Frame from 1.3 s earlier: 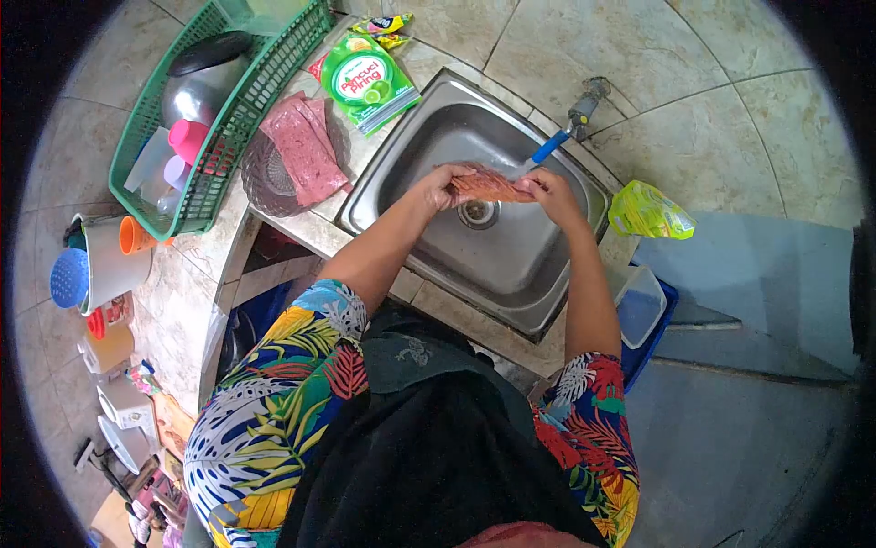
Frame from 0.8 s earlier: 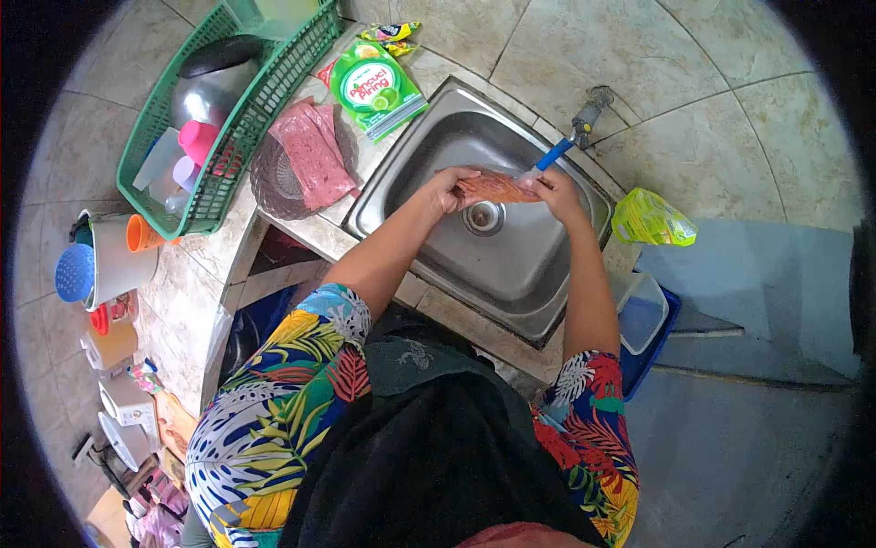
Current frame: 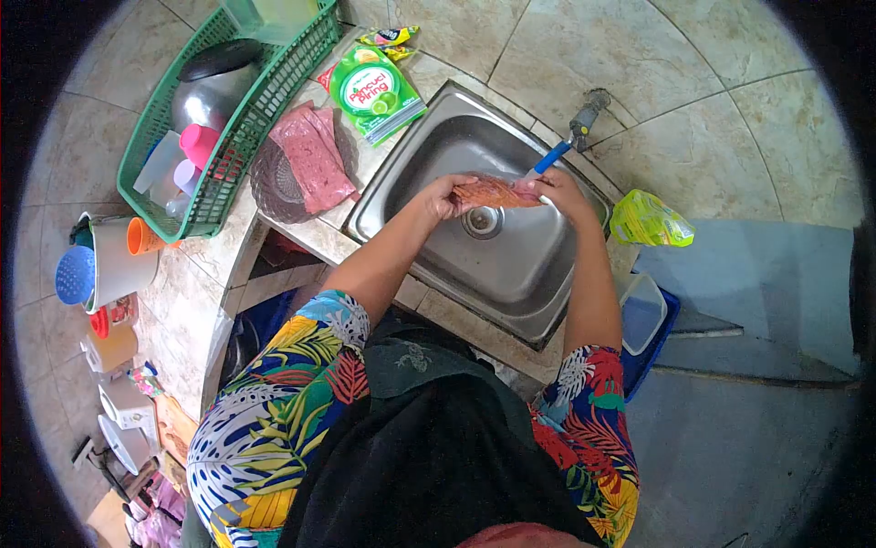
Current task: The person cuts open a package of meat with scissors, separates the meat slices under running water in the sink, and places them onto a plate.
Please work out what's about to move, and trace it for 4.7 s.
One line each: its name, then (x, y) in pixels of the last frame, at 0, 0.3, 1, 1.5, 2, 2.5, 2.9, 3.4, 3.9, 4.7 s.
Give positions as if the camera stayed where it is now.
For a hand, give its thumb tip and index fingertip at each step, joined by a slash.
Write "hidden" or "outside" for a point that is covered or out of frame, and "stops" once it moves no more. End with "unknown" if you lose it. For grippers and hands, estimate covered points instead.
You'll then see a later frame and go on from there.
block of stacked meat slices: (494, 193) (491, 194) (491, 190) (492, 195) (485, 197) (483, 194) (493, 210) (487, 200) (486, 206) (478, 229)
thin pink meat slice: hidden hidden hidden (525, 182) (517, 190) (519, 188) (524, 195) (522, 186) (519, 190) (563, 169)
left hand: (477, 176)/(486, 180) (474, 177)/(483, 182) (472, 174)/(481, 180) (473, 178)/(481, 180) (471, 183)/(479, 183) (469, 180)/(477, 181) (481, 193)/(487, 194) (477, 185)/(482, 187) (471, 193)/(477, 194) (470, 219)/(476, 218)
right hand: (530, 187)/(525, 185) (527, 186)/(521, 184) (524, 179)/(521, 171) (522, 189)/(518, 186) (517, 185)/(514, 182) (524, 184)/(519, 180) (521, 191)/(519, 188) (525, 185)/(522, 176) (534, 184)/(532, 174) (574, 167)/(574, 159)

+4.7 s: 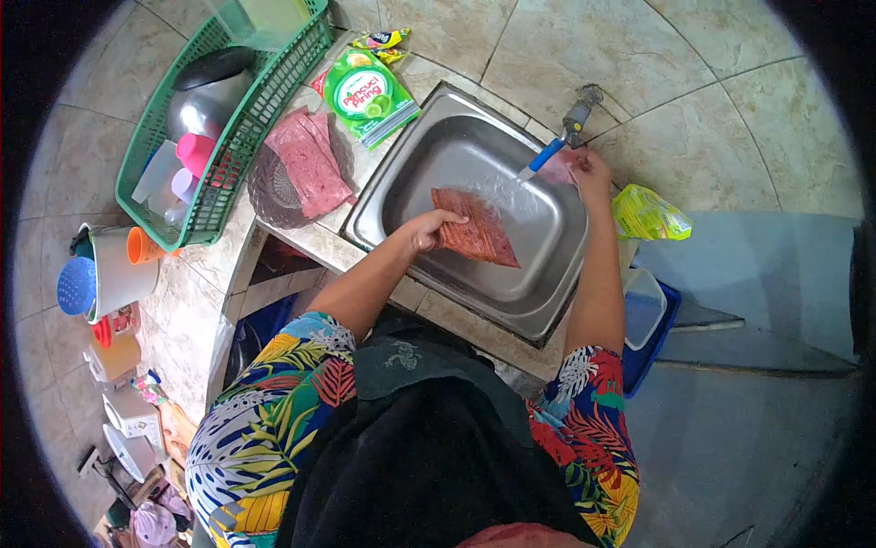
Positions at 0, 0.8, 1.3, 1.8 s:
block of stacked meat slices: (475, 229) (469, 226) (426, 206) (492, 200)
thin pink meat slice: (558, 166) (399, 118) (289, 145) (289, 145)
left hand: (467, 219)/(473, 217) (472, 224)/(473, 213) (442, 197)/(452, 195) (469, 165)/(489, 196)
right hand: (569, 164)/(569, 156) (352, 104)/(341, 94) (420, 234)/(415, 199) (504, 208)/(511, 188)

